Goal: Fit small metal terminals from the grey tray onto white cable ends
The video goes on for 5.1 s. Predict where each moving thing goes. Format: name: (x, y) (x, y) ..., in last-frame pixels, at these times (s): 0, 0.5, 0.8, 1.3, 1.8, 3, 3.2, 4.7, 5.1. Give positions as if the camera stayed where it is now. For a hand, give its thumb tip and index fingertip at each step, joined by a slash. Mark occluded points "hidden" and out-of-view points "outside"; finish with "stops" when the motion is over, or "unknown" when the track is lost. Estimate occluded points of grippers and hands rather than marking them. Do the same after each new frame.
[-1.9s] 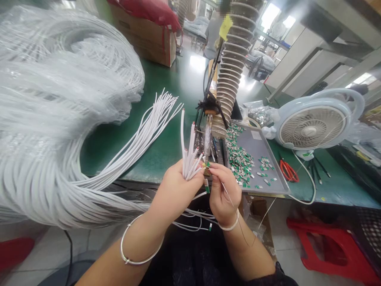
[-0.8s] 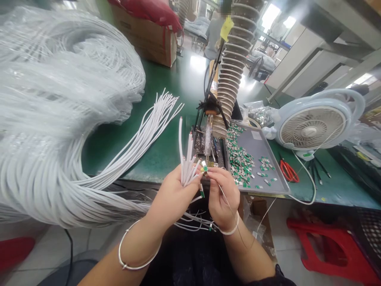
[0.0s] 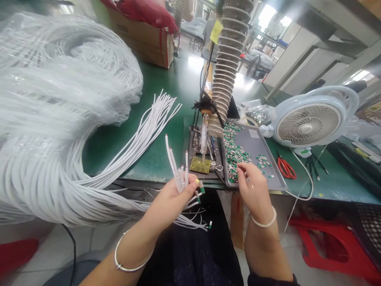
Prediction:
bunch of white cables: (180, 181) (182, 181) (181, 181) (178, 181) (177, 181) (184, 185) (184, 184) (182, 176) (184, 171)
thin solder wire: (250, 183) (248, 183) (250, 183) (218, 207) (217, 214) (223, 198) (224, 200) (226, 195) (225, 193)
small green and metal terminal: (202, 188) (209, 182) (210, 186) (201, 195) hidden (213, 213) (214, 214) (210, 209) (208, 204)
small green and metal terminal: hidden hidden hidden hidden hidden (207, 183) (207, 182) (205, 174) (205, 168)
left hand: (176, 183)/(176, 184) (174, 186)/(176, 180) (178, 186)/(174, 184) (175, 179)/(173, 186) (174, 177)/(175, 183) (183, 184)/(184, 190) (183, 184)/(181, 189) (180, 177)/(177, 182) (180, 171)/(181, 173)
right hand: (218, 170)/(214, 167) (218, 166)/(213, 166) (220, 168)/(214, 166) (188, 200)/(179, 197) (186, 210)/(178, 210) (194, 184)/(188, 188) (192, 183)/(188, 182) (200, 188)/(197, 176) (194, 182)/(188, 175)

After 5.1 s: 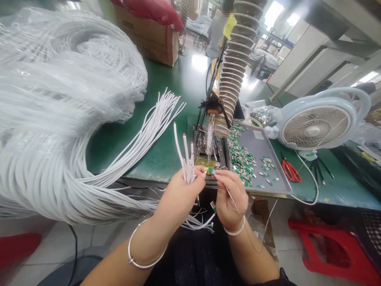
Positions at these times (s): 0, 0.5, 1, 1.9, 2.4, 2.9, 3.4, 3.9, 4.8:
small green and metal terminal: (211, 170) (212, 166) (212, 164) (211, 172) (210, 177) (209, 173) (209, 167) (209, 162) (208, 165)
left hand: (185, 172)/(185, 174) (185, 168)/(186, 168) (185, 167)/(184, 169) (185, 173)/(181, 179) (184, 178)/(183, 183) (186, 178)/(184, 184) (184, 172)/(184, 174) (183, 169)/(185, 169) (183, 173)/(184, 175)
right hand: (198, 184)/(194, 177) (195, 177)/(190, 170) (196, 176)/(189, 168) (199, 180)/(192, 172) (195, 180)/(190, 181) (199, 185)/(192, 174) (200, 180)/(194, 174) (196, 175)/(190, 170) (196, 178)/(190, 173)

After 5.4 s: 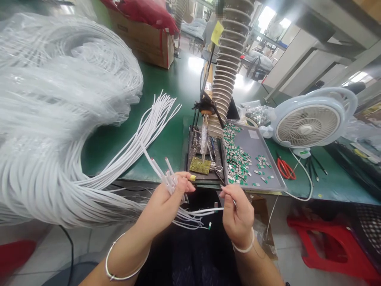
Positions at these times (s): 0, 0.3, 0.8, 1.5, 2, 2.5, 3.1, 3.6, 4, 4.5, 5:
bunch of white cables: (170, 183) (179, 181) (180, 182) (178, 180) (183, 180) (187, 182) stops
thin solder wire: (234, 203) (253, 185) (248, 188) (248, 183) (234, 193) (222, 197) (223, 200) (224, 199) (227, 196) (224, 197) (223, 198)
small green and metal terminal: (216, 207) (220, 214) (222, 209) (221, 211) (220, 215) hidden hidden hidden hidden hidden hidden
small green and metal terminal: (221, 203) (232, 225) (229, 217) (227, 219) hidden hidden hidden hidden hidden hidden hidden
small green and metal terminal: hidden hidden hidden hidden (221, 177) (208, 182) (207, 187) (208, 187) (210, 182) (207, 179) (206, 179)
left hand: (167, 177)/(173, 187) (174, 186)/(172, 188) (169, 188)/(174, 182) (174, 183)/(174, 181) (181, 179)/(181, 181) (183, 183)/(180, 185) (178, 188)/(184, 181) (181, 187)/(182, 182) (181, 180)/(184, 180) (183, 179)/(184, 178) (185, 182)/(186, 180)
right hand: (207, 195)/(200, 188) (222, 173)/(215, 170) (216, 170)/(214, 173) (220, 171)/(215, 171) (207, 181)/(203, 179) (194, 186)/(191, 185) (193, 188)/(188, 190) (194, 188)/(190, 189) (196, 185)/(193, 182) (192, 182)/(190, 180) (191, 184)/(188, 183)

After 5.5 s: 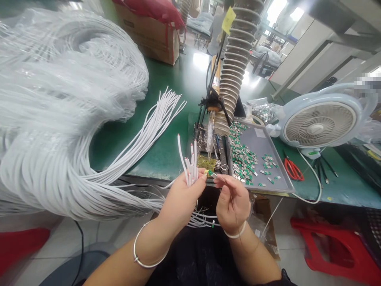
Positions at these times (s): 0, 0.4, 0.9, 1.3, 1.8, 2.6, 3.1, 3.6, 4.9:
bunch of white cables: (191, 174) (193, 170) (192, 166) (192, 165) (192, 167) (192, 172) (192, 167) (191, 164) (180, 183)
thin solder wire: (232, 199) (227, 191) (225, 189) (225, 189) (226, 191) (225, 195) (229, 187) (228, 186) (277, 194)
small green and metal terminal: (211, 173) (211, 167) (211, 162) (211, 161) (210, 164) (208, 169) (208, 162) (208, 158) (208, 191)
left hand: (187, 173)/(185, 171) (187, 169)/(187, 168) (187, 164)/(187, 162) (188, 163)/(187, 162) (186, 165)/(186, 163) (187, 172)/(185, 175) (186, 166)/(185, 167) (186, 163)/(185, 162) (178, 178)/(182, 180)
right hand: (201, 189)/(204, 177) (197, 179)/(193, 174) (195, 174)/(190, 167) (195, 174)/(190, 167) (195, 175)/(190, 169) (196, 179)/(191, 169) (198, 176)/(192, 169) (197, 174)/(191, 168) (246, 179)/(238, 170)

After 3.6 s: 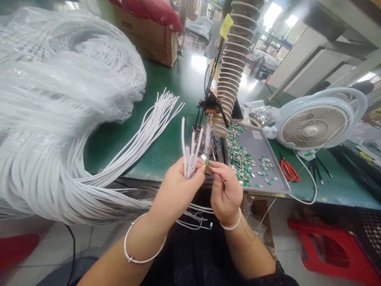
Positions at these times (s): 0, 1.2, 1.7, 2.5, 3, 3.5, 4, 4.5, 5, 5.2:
bunch of white cables: (189, 166) (177, 185) (187, 185) (184, 184) (187, 189) (188, 190) (191, 192) (190, 196) (195, 202) (192, 197)
red-handled scissors: (288, 169) (288, 169) (286, 167) (288, 202) (234, 219) (224, 215) (223, 216) (220, 218) (236, 214) (227, 220)
thin solder wire: (226, 188) (274, 195) (302, 188) (310, 215) (252, 222) (245, 226) (243, 225) (236, 225) (246, 228) (239, 222)
small green and metal terminal: (205, 160) (206, 192) (211, 199) hidden hidden hidden hidden hidden hidden hidden
left hand: (184, 165)/(183, 164) (176, 180)/(180, 182) (185, 186)/(183, 186) (180, 181)/(180, 188) (184, 187)/(184, 192) (184, 191)/(183, 194) (186, 194)/(186, 195) (187, 194)/(184, 200) (193, 200)/(191, 208) (190, 195)/(188, 200)
right hand: (195, 176)/(189, 170) (243, 180)/(235, 171) (263, 166)/(265, 168) (257, 199)/(260, 194) (213, 220)/(213, 215) (203, 218)/(204, 213) (203, 217)/(201, 211) (200, 219)/(198, 213) (206, 209)/(204, 209) (201, 215)/(200, 211)

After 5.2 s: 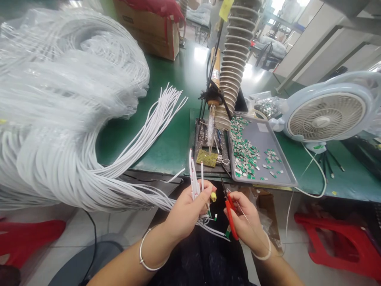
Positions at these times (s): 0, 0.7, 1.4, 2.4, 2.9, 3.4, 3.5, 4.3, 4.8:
bunch of white cables: (196, 188) (194, 188) (195, 190) (194, 189) (195, 190) (195, 190) (195, 190) (189, 187) (184, 181)
red-handled scissors: (230, 211) (226, 208) (227, 209) (232, 210) (227, 215) (228, 217) (228, 217) (315, 168) (299, 163)
thin solder wire: (243, 213) (241, 212) (243, 214) (244, 214) (243, 219) (244, 220) (244, 220) (333, 193) (316, 179)
left hand: (194, 186)/(192, 191) (189, 186)/(189, 194) (190, 189)/(190, 195) (193, 189)/(191, 198) (192, 189)/(191, 198) (192, 191)/(191, 198) (193, 191)/(191, 198) (189, 186)/(187, 192) (186, 178)/(185, 185)
right hand: (205, 205)/(204, 202) (205, 210)/(204, 203) (205, 210)/(204, 207) (203, 207)/(206, 203) (203, 216)/(201, 210) (200, 218)/(204, 215) (201, 218)/(204, 216) (283, 167)/(284, 168) (280, 157)/(273, 159)

